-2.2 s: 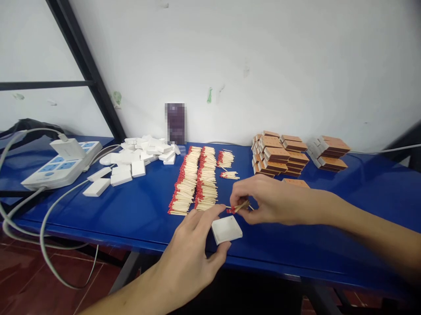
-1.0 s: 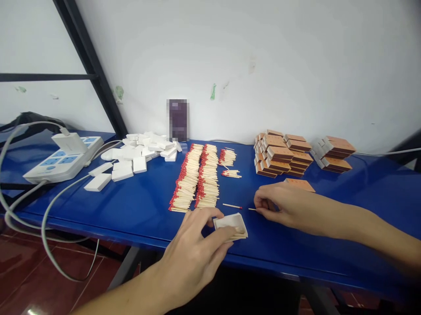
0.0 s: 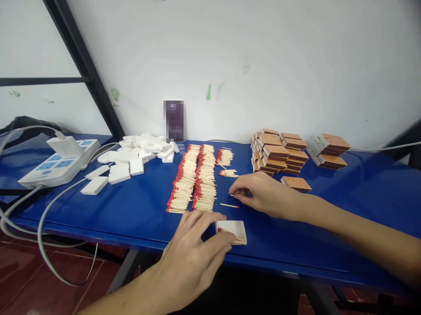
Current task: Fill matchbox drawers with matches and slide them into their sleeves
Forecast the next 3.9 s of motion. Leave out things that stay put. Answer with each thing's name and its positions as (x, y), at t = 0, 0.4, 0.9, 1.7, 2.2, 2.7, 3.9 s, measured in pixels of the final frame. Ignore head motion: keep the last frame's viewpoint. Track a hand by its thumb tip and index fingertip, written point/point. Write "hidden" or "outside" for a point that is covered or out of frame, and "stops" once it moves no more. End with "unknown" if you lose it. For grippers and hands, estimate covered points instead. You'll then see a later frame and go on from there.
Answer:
single red-tipped match: (237, 195) (241, 198) (246, 202) hidden hidden hidden hidden
single red-tipped match: (230, 206) (235, 195) (246, 200) hidden hidden hidden hidden
left hand: (221, 242)/(237, 241) (215, 245)/(242, 251) (222, 245)/(236, 244) (225, 239)/(231, 229) (225, 239)/(230, 233) (226, 241)/(232, 234) (224, 241)/(233, 237)
right hand: (236, 194)/(234, 200) (238, 197)/(232, 201) (248, 196)/(248, 202) (244, 236)/(247, 244) (237, 241)/(241, 249) (242, 184)/(241, 183) (228, 181)/(223, 183)

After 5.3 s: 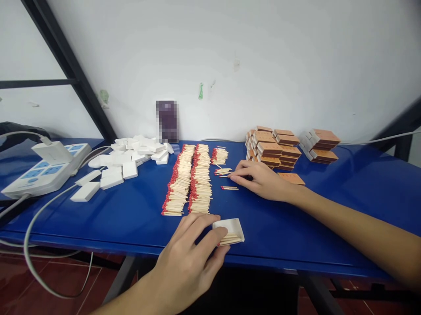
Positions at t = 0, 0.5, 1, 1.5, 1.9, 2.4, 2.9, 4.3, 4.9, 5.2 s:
bunch of red-tipped matches: (224, 172) (221, 172) (221, 171) (229, 185) stops
right hand: (231, 177)/(230, 183) (228, 172)/(223, 174) (227, 173)/(223, 176) (227, 173)/(226, 176) (226, 173)/(220, 175) (228, 177)/(229, 182) (223, 170)/(225, 175) (224, 168)/(225, 171) (226, 170)/(226, 173) (230, 174)/(228, 177)

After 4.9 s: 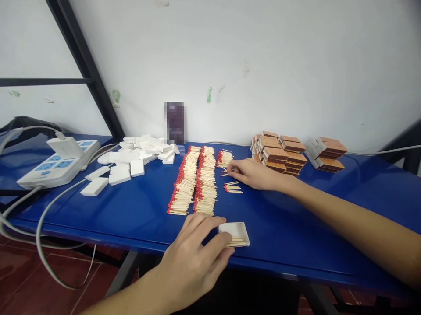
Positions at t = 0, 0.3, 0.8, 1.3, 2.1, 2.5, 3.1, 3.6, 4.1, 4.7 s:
left hand: (227, 246)/(233, 242) (226, 245)/(233, 242) (227, 245)/(235, 240) (227, 244)/(234, 241) (227, 245)/(233, 240) (225, 244)/(232, 238) (224, 241)/(234, 238) (225, 242)/(233, 239) (225, 240)/(235, 233) (225, 243)/(235, 234)
right hand: (231, 172)/(230, 176) (235, 177)/(232, 179) (239, 179)/(229, 180) (239, 179)/(229, 180) (232, 190)/(228, 186) (231, 191)/(231, 195) (233, 190)/(239, 195) (229, 192)/(234, 193) (231, 196)/(237, 196) (235, 195)/(243, 196)

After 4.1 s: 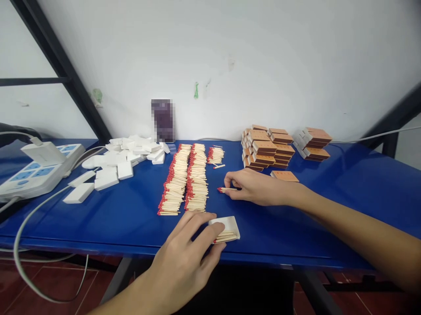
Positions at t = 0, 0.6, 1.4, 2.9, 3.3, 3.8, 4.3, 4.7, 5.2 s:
bunch of red-tipped matches: (226, 190) (228, 189) (227, 213) (222, 233) (222, 233) (223, 234) hidden hidden hidden
few red-tipped matches: hidden hidden (228, 189) (228, 189) (228, 189) (228, 189) (228, 190) (230, 201) (227, 216)
left hand: (218, 238)/(227, 230) (218, 240)/(227, 230) (216, 239)/(218, 207) (219, 240)/(227, 226) (219, 240)/(226, 225) (219, 241)/(226, 228) (219, 243)/(225, 227) (219, 243)/(225, 229) (219, 243)/(221, 239)
right hand: (223, 193)/(230, 192) (228, 191)/(235, 192) (230, 211)/(236, 210) (227, 231)/(233, 242) (225, 231)/(232, 234) (228, 231)/(237, 237) (231, 190)/(233, 194) (234, 204)/(243, 206) (236, 220)/(242, 220)

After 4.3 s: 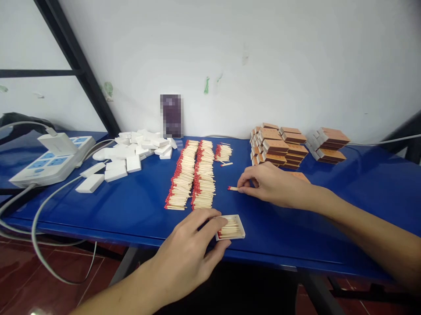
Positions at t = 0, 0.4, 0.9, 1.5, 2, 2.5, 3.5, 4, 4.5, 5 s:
few red-tipped matches: (235, 188) (237, 198) (235, 214) (231, 231) (232, 234) hidden hidden hidden hidden hidden
left hand: (225, 239)/(232, 224) (225, 240)/(231, 226) (224, 240)/(227, 236) (227, 243)/(234, 226) (231, 247)/(237, 229) (227, 246)/(234, 229) (227, 245)/(234, 231) stops
right hand: (238, 188)/(239, 192) (241, 202)/(250, 204) (243, 218)/(249, 218) (233, 233)/(241, 236) (233, 236)/(243, 236) (229, 164)/(228, 163) (228, 164)/(229, 168) (227, 161)/(226, 165) (231, 165)/(231, 169) (223, 160)/(225, 163)

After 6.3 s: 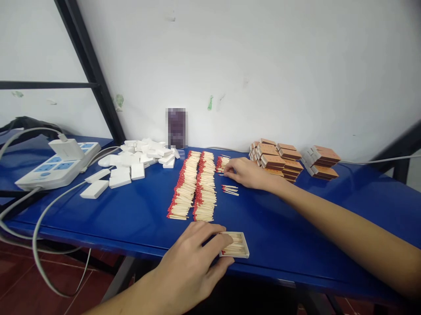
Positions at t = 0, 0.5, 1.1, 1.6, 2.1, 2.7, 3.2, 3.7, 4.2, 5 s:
left hand: (228, 256)/(235, 246) (228, 256)/(234, 247) (227, 257)/(233, 248) (228, 256)/(234, 247) (229, 257)/(235, 247) (228, 257)/(234, 248) (228, 256)/(235, 247) (228, 256)/(236, 245) (225, 257)/(229, 246) (224, 253)/(228, 241)
right hand: (227, 173)/(226, 177) (226, 172)/(225, 174) (234, 183)/(233, 188) (231, 178)/(230, 181) (231, 173)/(231, 175) (231, 174)/(231, 177) (231, 174)/(232, 176) (238, 182)/(227, 184) (233, 188)/(221, 185) (230, 191)/(229, 194)

